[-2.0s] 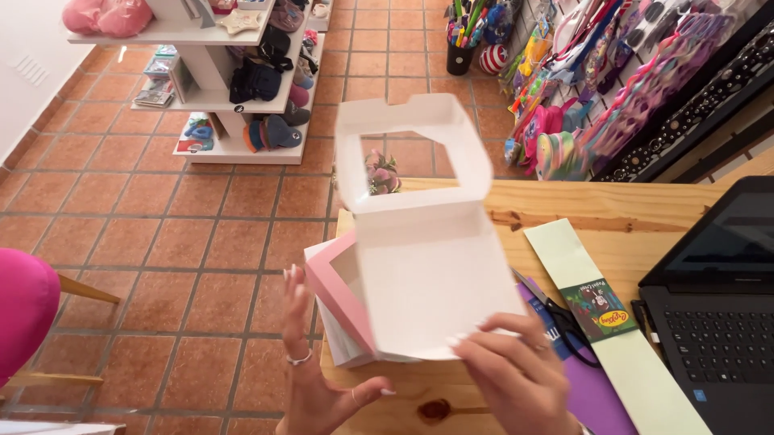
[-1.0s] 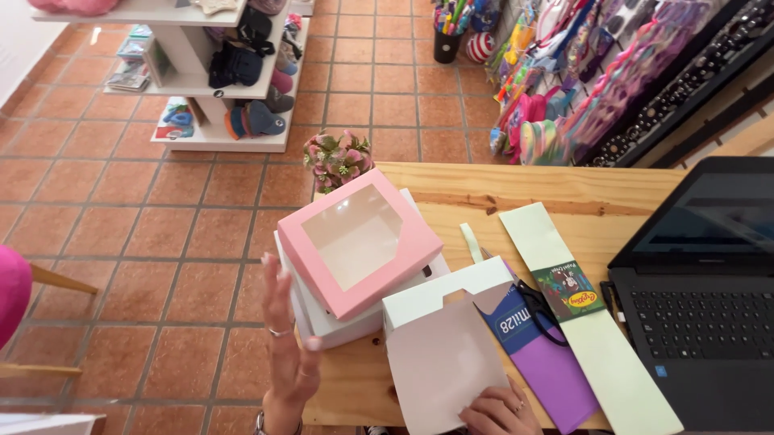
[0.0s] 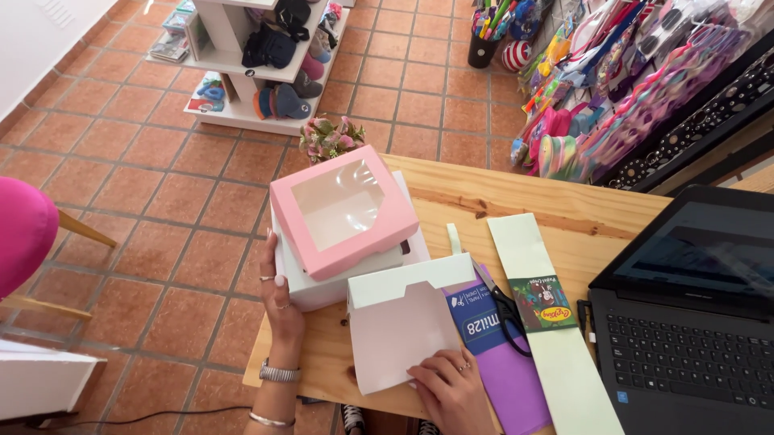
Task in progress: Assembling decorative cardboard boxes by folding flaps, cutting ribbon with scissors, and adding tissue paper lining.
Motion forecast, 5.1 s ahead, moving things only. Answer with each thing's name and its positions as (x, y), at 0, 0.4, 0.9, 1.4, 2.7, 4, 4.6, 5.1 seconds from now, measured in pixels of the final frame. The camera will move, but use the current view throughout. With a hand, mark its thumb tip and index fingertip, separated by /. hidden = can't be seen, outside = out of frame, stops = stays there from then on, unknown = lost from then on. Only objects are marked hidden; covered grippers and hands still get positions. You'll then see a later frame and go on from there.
pale crepe paper strip: (453, 238) (453, 238) (454, 235) (496, 302) (481, 324) (498, 316) (440, 262) (346, 177)
left hand: (281, 275)/(273, 236) (280, 341)/(264, 309) (461, 425)/(463, 408) (493, 363)/(453, 295) (414, 352)/(414, 353) (413, 389)/(394, 309) (308, 348)/(303, 327) outside
right hand: (414, 377)/(412, 373) (417, 389)/(418, 379) (454, 238)/(467, 232) (495, 289)/(511, 285) (513, 312)/(498, 303) (583, 284)/(547, 274) (574, 230)/(561, 227) (575, 266)/(575, 272)

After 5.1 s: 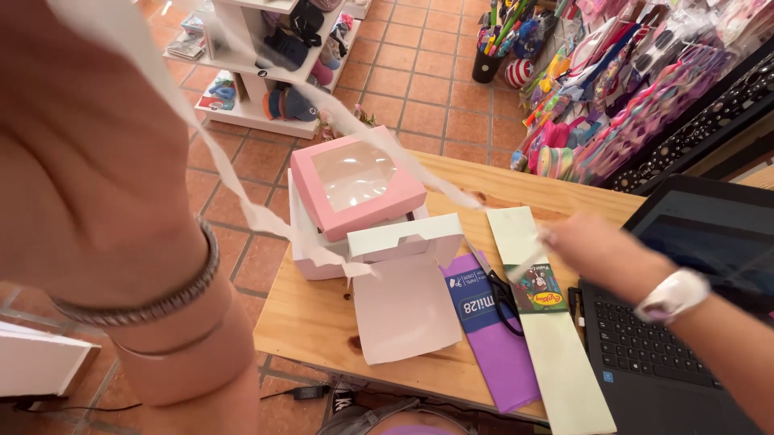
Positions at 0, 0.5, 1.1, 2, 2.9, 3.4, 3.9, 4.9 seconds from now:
pale green crepe paper pack: (539, 302) (539, 302) (539, 302) (539, 302) (539, 302) (539, 302) (539, 302) (577, 279)
pale crepe paper strip: (363, 133) (550, 194) (455, 271) (436, 283) (427, 275) (417, 291) (399, 297) (401, 287)
left hand: (85, 131)/(85, 83) outside (443, 285)/(435, 279) (388, 252)/(398, 242) (399, 236)/(424, 235) (393, 314)/(412, 300) (388, 322)/(402, 315) (553, 268)/(509, 226)
right hand: (565, 247)/(564, 253) (569, 253)/(563, 252) (487, 280)/(480, 267) (502, 300)/(505, 304) (439, 284)/(430, 261) (476, 297)/(448, 291) (421, 329)/(412, 319) (586, 317)/(588, 300)

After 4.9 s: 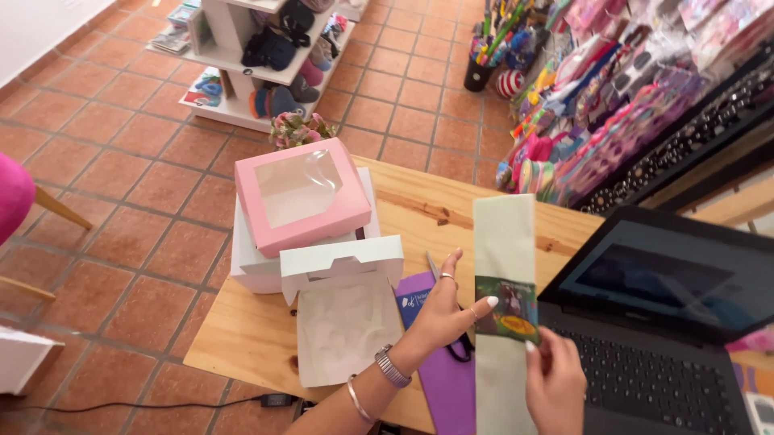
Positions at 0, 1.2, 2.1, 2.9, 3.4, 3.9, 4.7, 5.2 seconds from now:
pale green crepe paper pack: (505, 317) (244, 404) (218, 338) (233, 311) (239, 307) (241, 310) (254, 317) (254, 322)
black-handled scissors: (457, 338) (474, 303) hidden (402, 352) (404, 350) (401, 352) stops
left hand: (494, 299)/(458, 251) (310, 396)/(337, 384) (303, 375)/(328, 340) (314, 369)/(334, 333) (318, 368)/(337, 337) (319, 376)/(340, 345) (328, 386)/(350, 353) (326, 389)/(350, 355)
right hand: (533, 348)/(537, 330) (480, 322)/(482, 308) unknown

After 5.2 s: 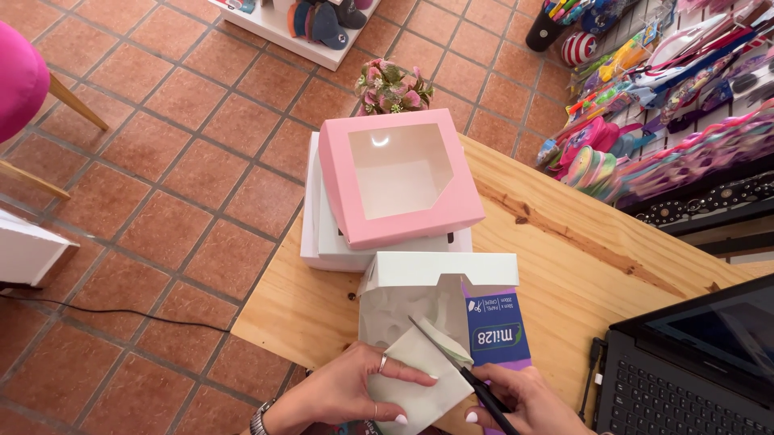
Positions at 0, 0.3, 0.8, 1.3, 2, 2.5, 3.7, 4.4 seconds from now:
pale green crepe paper pack: (393, 396) (393, 399) (394, 405) (394, 409) (382, 409) (381, 411) (392, 412) (392, 411)
black-handled scissors: (472, 379) (472, 381) (468, 385) (464, 386) (476, 409) (475, 411) (467, 401) (464, 398)
left hand: (407, 420)/(434, 384) (407, 423)/(433, 386) (407, 431)/(433, 392) outside/(433, 398) (397, 426)/(426, 388) (398, 427)/(426, 389) outside/(439, 397) outside/(438, 400)
right hand: (465, 417)/(464, 393) (465, 420)/(464, 392) (462, 420)/(464, 400) (456, 421)/(455, 401) outside/(480, 430) outside outside/(474, 419) (449, 433)/(444, 404)

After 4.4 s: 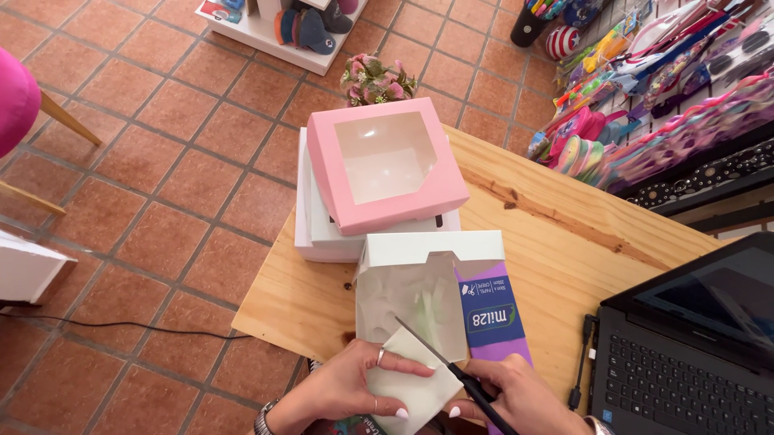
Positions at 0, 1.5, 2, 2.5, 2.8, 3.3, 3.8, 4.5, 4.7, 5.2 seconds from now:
pale green crepe paper pack: (389, 389) (642, 372) stops
black-handled scissors: (460, 375) (567, 381) hidden hidden hidden hidden hidden hidden hidden outside
pale crepe paper strip: (423, 302) (414, 317) (456, 356) (443, 328) (442, 336) (463, 346) (461, 344) (488, 330) (486, 331) (456, 335)
left hand: (409, 416)/(434, 376) (398, 332)/(404, 315) (433, 335)/(432, 323) (430, 325)/(422, 310) (426, 323)/(420, 316) (441, 353)/(444, 320) (429, 335)/(440, 318) (410, 326)/(425, 311) (448, 342)/(444, 286) (423, 329)/(424, 318)
right hand: (446, 407)/(440, 382) (510, 348)/(516, 314) (461, 332)/(446, 325) (452, 331)/(447, 317) (443, 339)/(444, 319) (464, 326)/(452, 324) (468, 330)/(463, 320) (507, 317)/(509, 302) (497, 320)/(499, 301) (475, 333)/(477, 317)

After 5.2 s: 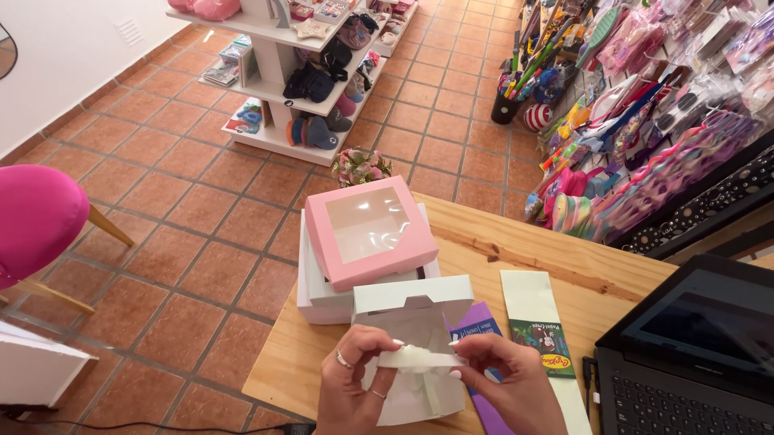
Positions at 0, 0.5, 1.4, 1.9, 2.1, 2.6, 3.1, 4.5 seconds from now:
pale crepe paper strip: (420, 358) (448, 382) (493, 356) (445, 409) (542, 339) (459, 401) (479, 377) (437, 340)
pale crepe paper strip: (428, 391) (428, 391) (428, 391) (428, 391) (428, 391) hidden hidden (349, 394)
left hand: (395, 359)/(396, 348) (446, 417)/(438, 329) (409, 366)/(415, 348) (451, 373)/(457, 358) (409, 356)/(411, 346) (443, 359)/(448, 340) (452, 361)/(463, 354) (343, 369)/(357, 363)
right hand: (455, 369)/(456, 354) (479, 368)/(475, 358) (590, 357)/(565, 356) (448, 408)/(445, 400) (663, 364)/(653, 353) (473, 380)/(475, 384) (463, 388)/(463, 371) (457, 336)/(441, 324)

